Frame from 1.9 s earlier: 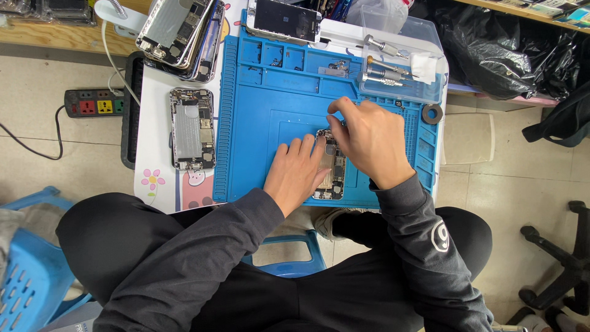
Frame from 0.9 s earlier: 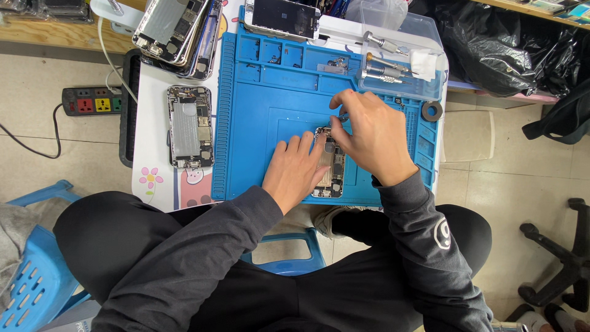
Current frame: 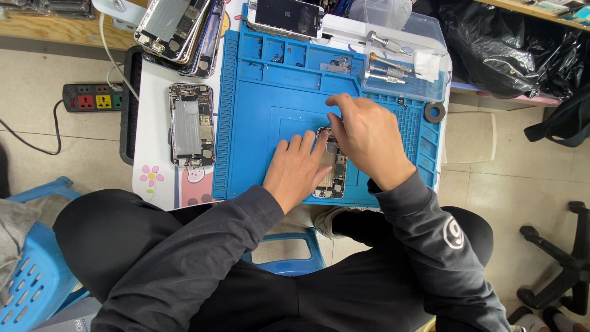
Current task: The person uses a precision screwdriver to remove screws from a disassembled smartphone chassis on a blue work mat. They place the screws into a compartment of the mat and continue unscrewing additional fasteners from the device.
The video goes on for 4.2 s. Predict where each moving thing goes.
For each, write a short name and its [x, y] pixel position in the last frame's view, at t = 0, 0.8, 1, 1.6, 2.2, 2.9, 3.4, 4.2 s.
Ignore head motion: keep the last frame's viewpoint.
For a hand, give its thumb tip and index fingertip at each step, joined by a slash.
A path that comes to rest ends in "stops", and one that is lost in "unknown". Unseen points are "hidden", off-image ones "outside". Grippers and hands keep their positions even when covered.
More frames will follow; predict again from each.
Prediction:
blue precision screwdriver: hidden [341, 121] [341, 120] [339, 124] [348, 113] [351, 110] [348, 122] [347, 122]
right hand: [336, 115]/[331, 106] [338, 125]/[335, 117] [337, 122]/[333, 115] [338, 128]/[331, 121] [335, 115]/[342, 116] [339, 117]/[336, 110] stops

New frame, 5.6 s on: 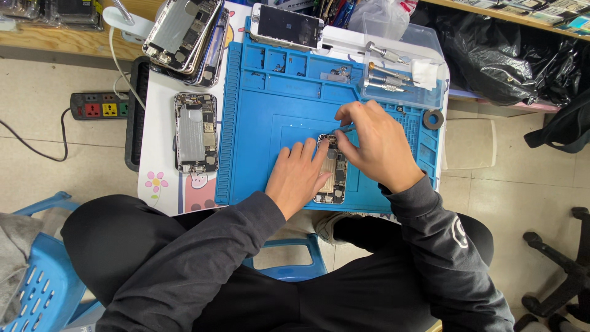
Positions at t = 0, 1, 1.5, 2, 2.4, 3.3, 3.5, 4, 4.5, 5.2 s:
blue precision screwdriver: [348, 128] [345, 131] [345, 130] [345, 131] [344, 132] [377, 130] [392, 140] [383, 140] [380, 141] [376, 142]
left hand: [332, 174]/[325, 140] [333, 175]/[325, 141] [332, 175]/[323, 142] [331, 174]/[323, 141] [332, 174]/[325, 141] [331, 164]/[324, 139] [323, 145]/[324, 133] [319, 139]/[322, 139] stops
right hand: [340, 130]/[338, 119] [337, 130]/[336, 121] [337, 131]/[336, 120] [336, 131]/[336, 121] [336, 133]/[334, 123] [368, 123]/[378, 118] [381, 131]/[391, 131] [373, 132]/[381, 129] [368, 134]/[377, 130] [362, 137]/[371, 130]

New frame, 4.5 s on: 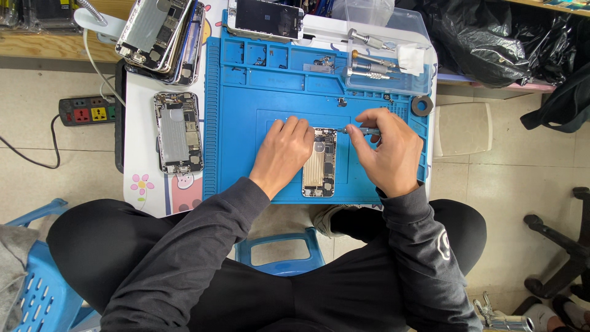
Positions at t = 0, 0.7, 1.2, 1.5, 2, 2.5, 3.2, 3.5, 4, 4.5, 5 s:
open smartphone chassis: [319, 162] [319, 162] [319, 162] [320, 163] [320, 162] [303, 164] stops
blue precision screwdriver: [363, 131] [359, 133] [369, 124] [367, 122] [366, 122] [364, 123] [346, 135] [345, 135] [345, 134] [344, 138] [344, 140]
left hand: [304, 134]/[306, 133] [304, 134]/[307, 134] [312, 143]/[315, 132] [312, 150]/[313, 137] [336, 190]/[327, 146] [285, 194]/[305, 166] [320, 173]/[319, 145] stops
right hand: [351, 125]/[359, 120] [345, 127]/[354, 121] [359, 116]/[364, 120] [359, 113]/[365, 118] [357, 117]/[366, 116] [358, 116]/[365, 120] [335, 128]/[343, 132] [335, 129]/[342, 133] [339, 128]/[344, 127] [338, 134]/[337, 125] [343, 141]/[339, 134]

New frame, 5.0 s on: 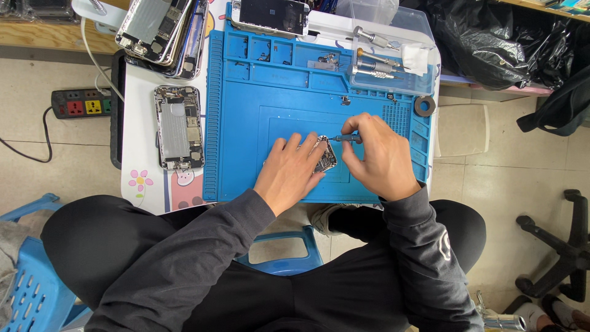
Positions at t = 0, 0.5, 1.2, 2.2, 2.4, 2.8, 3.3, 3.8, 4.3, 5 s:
blue precision screwdriver: [349, 138] [352, 137] [353, 135] [345, 133] [344, 133] [352, 135] [426, 130] [420, 134] hidden hidden
right hand: [348, 140]/[344, 132] [345, 137]/[345, 131] [347, 138]/[348, 131] [341, 131]/[334, 120] [340, 138]/[335, 125] [348, 138]/[346, 130] [421, 135]/[429, 136] [420, 141]/[427, 137] [407, 77]/[407, 77] [370, 40]/[379, 36]

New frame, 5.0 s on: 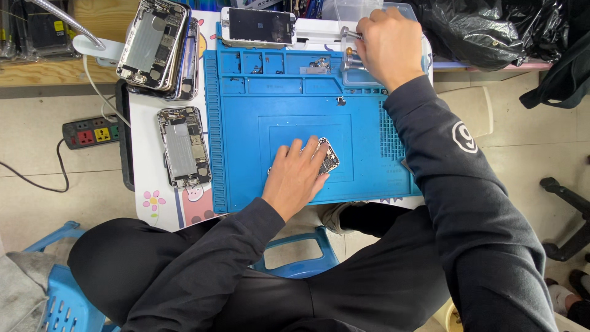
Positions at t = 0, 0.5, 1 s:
silver precision screwdriver: [361, 37] [396, 95] [346, 129]
right hand: [359, 40]/[368, 36] [394, 95]/[393, 90] [341, 129]/[345, 126]

